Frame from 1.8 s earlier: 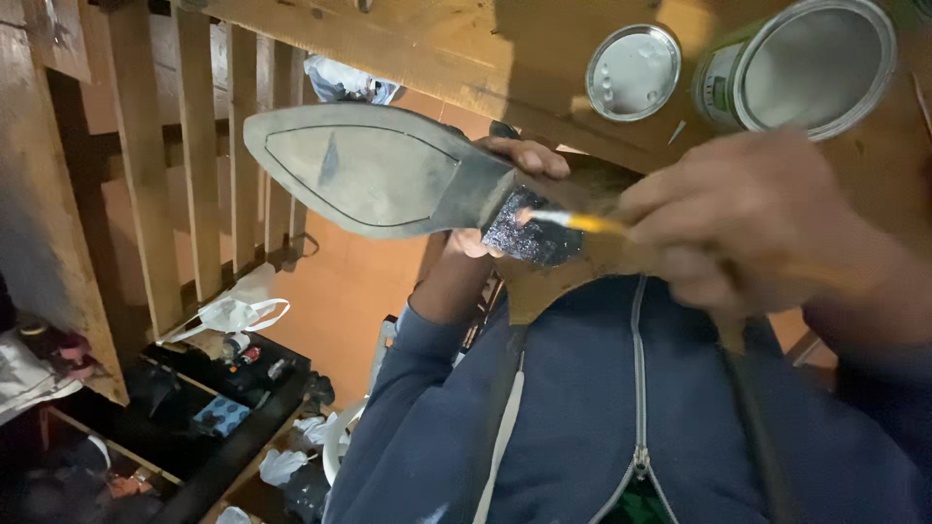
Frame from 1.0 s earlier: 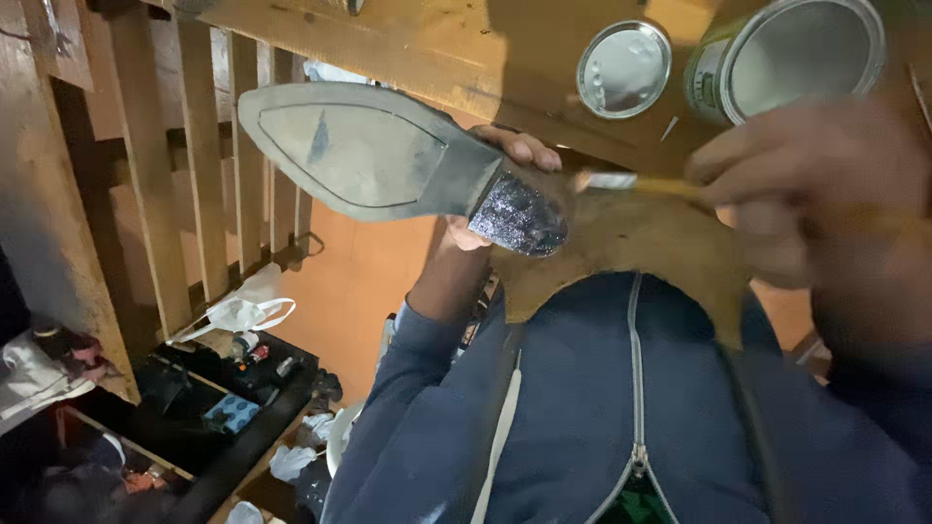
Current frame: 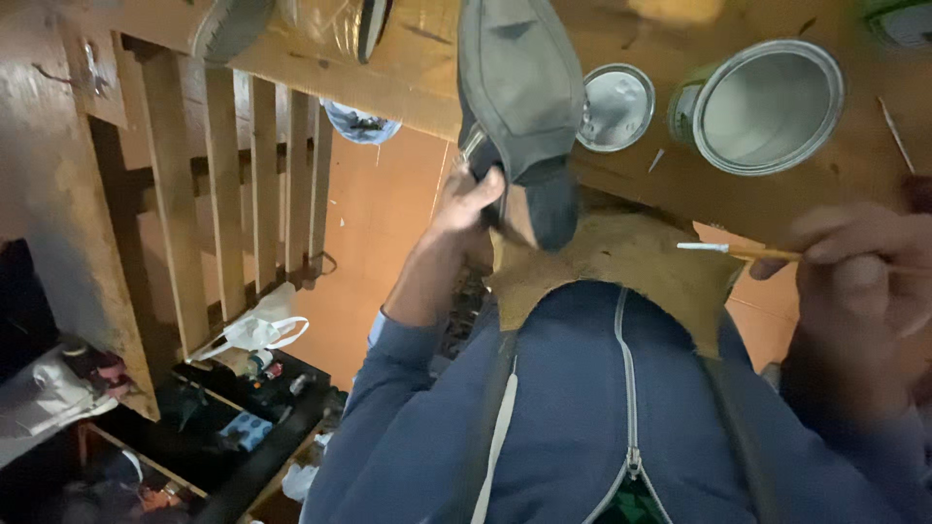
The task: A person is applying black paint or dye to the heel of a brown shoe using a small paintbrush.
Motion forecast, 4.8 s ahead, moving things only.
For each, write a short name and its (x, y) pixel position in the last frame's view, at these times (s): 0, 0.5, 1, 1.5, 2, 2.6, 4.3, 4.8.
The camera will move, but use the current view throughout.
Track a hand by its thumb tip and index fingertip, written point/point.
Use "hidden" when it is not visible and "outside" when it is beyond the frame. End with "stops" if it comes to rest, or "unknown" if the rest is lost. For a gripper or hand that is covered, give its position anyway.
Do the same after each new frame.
small yellow-handled paintbrush: (801, 258) (761, 276) (706, 282) (715, 278) (755, 291) (782, 296) (707, 241) (682, 247)
black ankle boot with brown heel: (520, 116) outside outside outside outside stops
black ankle boot with brown heel: hidden outside outside outside outside outside (363, 88) (342, 32)
left hand: (500, 174)/(511, 148) outside outside (489, 2)/outside (466, 13)/outside outside (346, 185)/(401, 114) (309, 104)/(386, 43)
right hand: (857, 262)/(824, 265) (770, 273)/(746, 270) (712, 288)/(683, 279) (727, 285)/(700, 278) (774, 289)/(736, 287) (796, 300)/(767, 292) (741, 242)/(688, 257) (731, 262)/(693, 281)

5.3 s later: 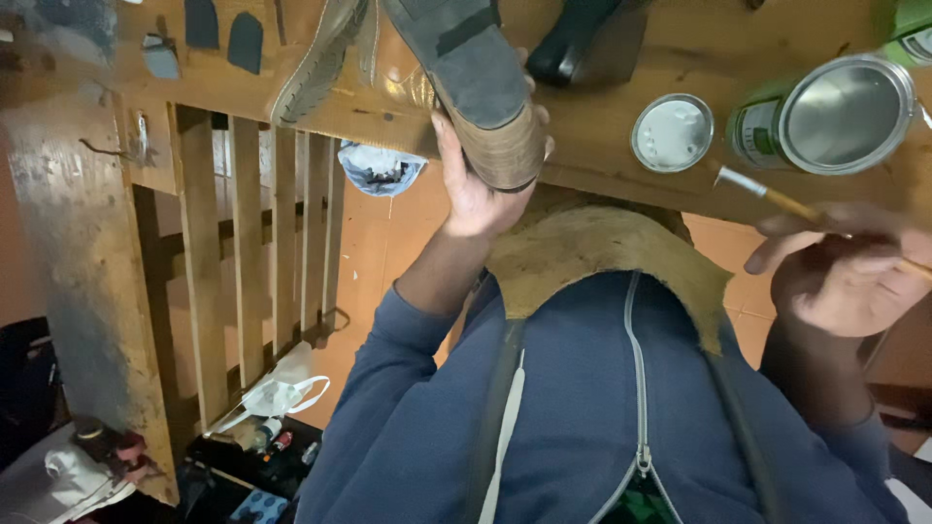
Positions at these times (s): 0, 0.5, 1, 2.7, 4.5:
small yellow-handled paintbrush: (823, 221) (792, 152) (715, 120) outside (859, 267)
black ankle boot with brown heel: (466, 65) (487, 78) (506, 85) (502, 90) (506, 101)
left hand: (434, 123)/(512, 65) (470, 162)/(542, 114) (488, 187)/(532, 98) (533, 218)/(589, 142) (531, 201)/(540, 130)
right hand: (883, 236)/(826, 223) (736, 214)/(740, 192) (611, 222)/(666, 164) outside (877, 246)/(819, 256)

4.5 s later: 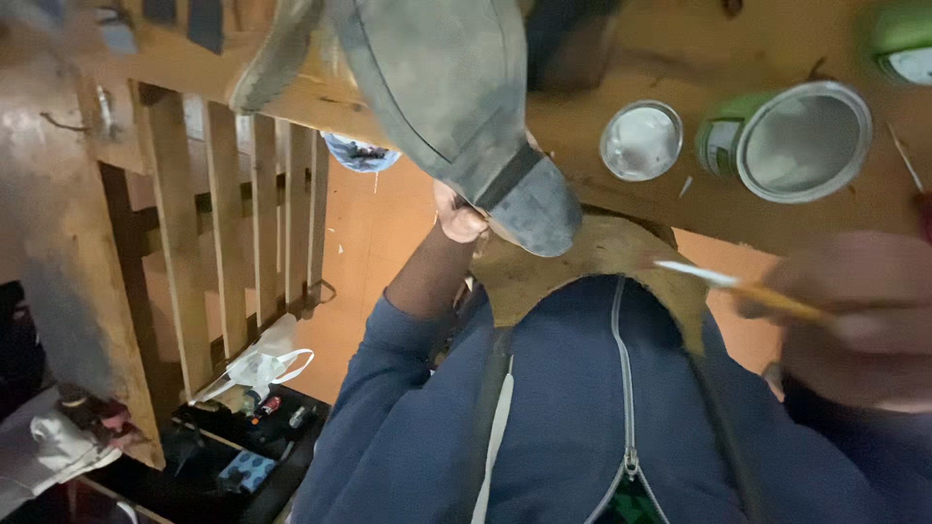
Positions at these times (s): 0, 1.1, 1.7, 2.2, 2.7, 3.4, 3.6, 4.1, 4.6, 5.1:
small yellow-handled paintbrush: (794, 309) (658, 266) (696, 246) (670, 290) (652, 277) (671, 274) (702, 221) (695, 250) (637, 292) (616, 275)
black ankle boot with brown heel: (459, 116) (460, 141) (451, 135) (432, 135) (416, 134) (403, 128) (399, 128) (399, 122) (424, 130) (418, 129)
left hand: (482, 221)/(491, 152) (481, 243)/(480, 164) (478, 230)/(444, 165) (472, 249)/(503, 151) (480, 240)/(527, 183) (457, 250)/(510, 172) (493, 180)/(524, 222) (463, 183)/(502, 167) (456, 240)/(489, 146) (453, 237)/(502, 156)
right hand: (813, 289)/(759, 294) (681, 287)/(648, 279) (686, 258)/(667, 264) (689, 307)/(646, 294) (666, 292)/(633, 283) (670, 266)/(645, 277) (698, 253)/(666, 235) (709, 283)/(686, 259) (638, 306)/(618, 294) (616, 301)/(604, 283)

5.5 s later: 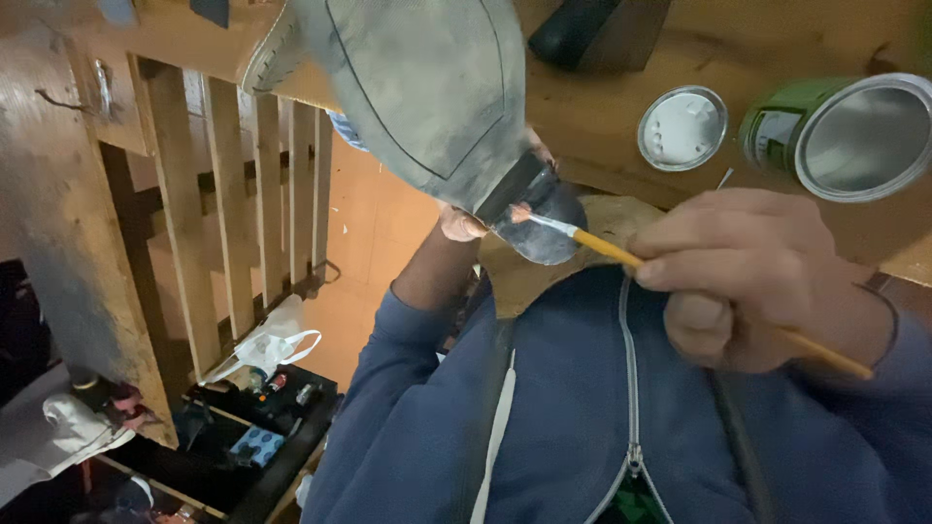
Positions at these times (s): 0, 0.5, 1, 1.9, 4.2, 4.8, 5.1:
small yellow-handled paintbrush: (680, 282) (718, 294) (732, 281) (818, 251) (770, 302) (730, 290) (735, 281)
black ankle boot with brown heel: (440, 116) (435, 114) (425, 101) (453, 92) (526, 108) (521, 113) (524, 116)
left hand: (482, 234)/(540, 158) (477, 232)/(529, 157) (498, 206)/(539, 160) (464, 167)/(547, 155) (513, 203)/(532, 125) (510, 206)/(544, 159) (511, 210)/(531, 102)
right hand: (690, 313)/(656, 282) (706, 302)/(675, 282) (738, 298)/(690, 271) (913, 270)/(858, 275) (785, 339)/(765, 312) (724, 283)/(702, 287) (727, 277)/(704, 281)

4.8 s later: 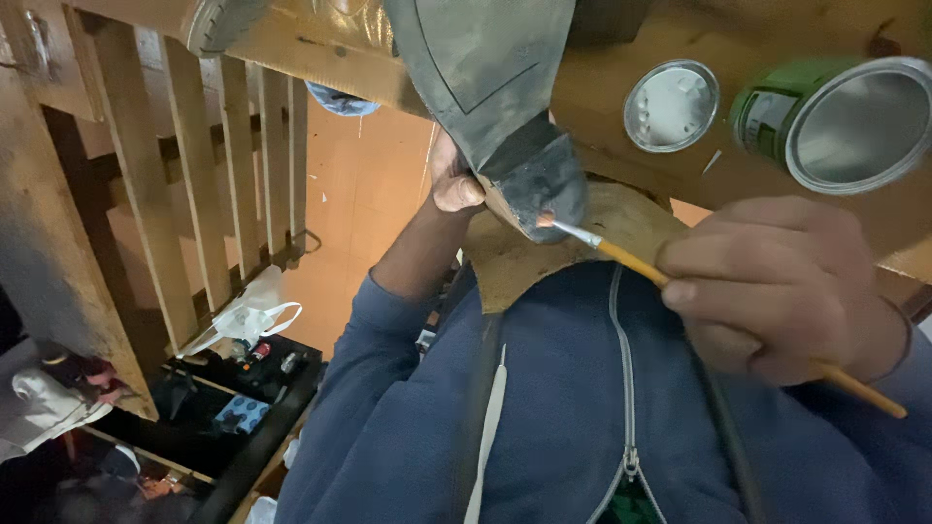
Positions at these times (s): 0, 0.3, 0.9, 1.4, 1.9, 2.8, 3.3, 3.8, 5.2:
small yellow-handled paintbrush: (706, 304) (712, 295) (694, 295) (691, 296) (726, 299) (728, 306) (726, 303) (704, 305) (743, 254)
black ankle boot with brown heel: (489, 90) (493, 93) (494, 95) (490, 99) (489, 94) (478, 89) (474, 90) (472, 93) (462, 94)
left hand: (478, 196)/(515, 143) (479, 200)/(502, 77) (478, 197)/(508, 115) (477, 201)/(502, 108) (476, 199)/(510, 109) (465, 193)/(509, 116) (462, 190)/(510, 107) (458, 191)/(513, 112) (458, 200)/(515, 117)
right hand: (700, 296)/(676, 299) (703, 292)/(679, 293) (769, 334)/(669, 292) (703, 308)/(659, 292) (712, 313)/(673, 296) (714, 320)/(679, 295) (743, 313)/(690, 295) (703, 317)/(661, 301) (746, 298)/(696, 272)

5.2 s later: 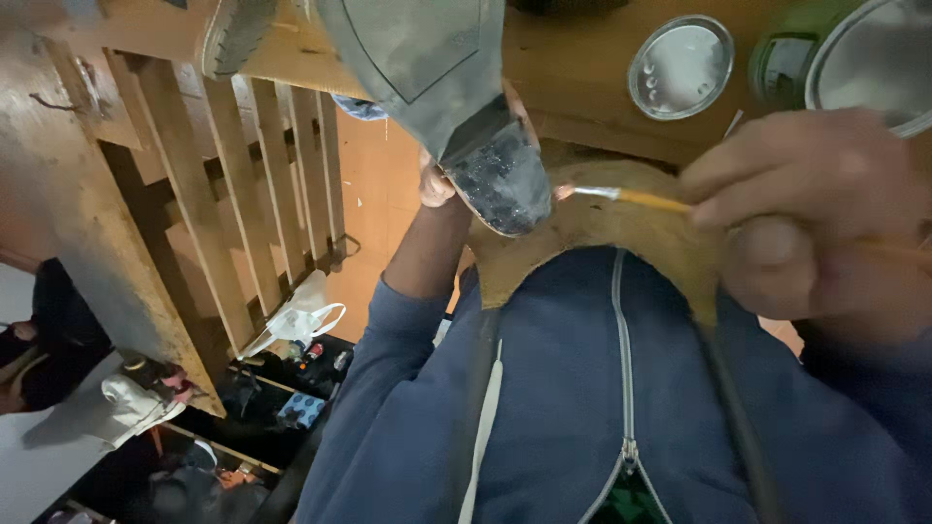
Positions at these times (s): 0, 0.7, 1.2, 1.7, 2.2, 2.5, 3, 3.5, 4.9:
small yellow-handled paintbrush: (735, 218) (699, 247) (693, 236) (650, 257) (667, 245) (645, 265) (696, 243) (724, 234) (637, 62)
black ankle boot with brown heel: (440, 82) (441, 94) (441, 94) (431, 92) (432, 92) (431, 89) (427, 86) (417, 82) (447, 237)
left hand: (447, 189)/(498, 98) (455, 201)/(497, 103) (454, 205)/(497, 101) (445, 194)/(485, 99) (444, 192)/(466, 87) (440, 192)/(481, 101) (439, 188)/(481, 98) (432, 188)/(493, 104) (440, 179)/(478, 138)
right hand: (739, 267)/(689, 242) (693, 272)/(646, 260) (712, 269)/(661, 246) (665, 275)/(618, 260) (672, 269)/(630, 256) (648, 292)/(614, 280) (693, 274)/(661, 264) (744, 245)/(704, 251) (615, 172)/(578, 125)

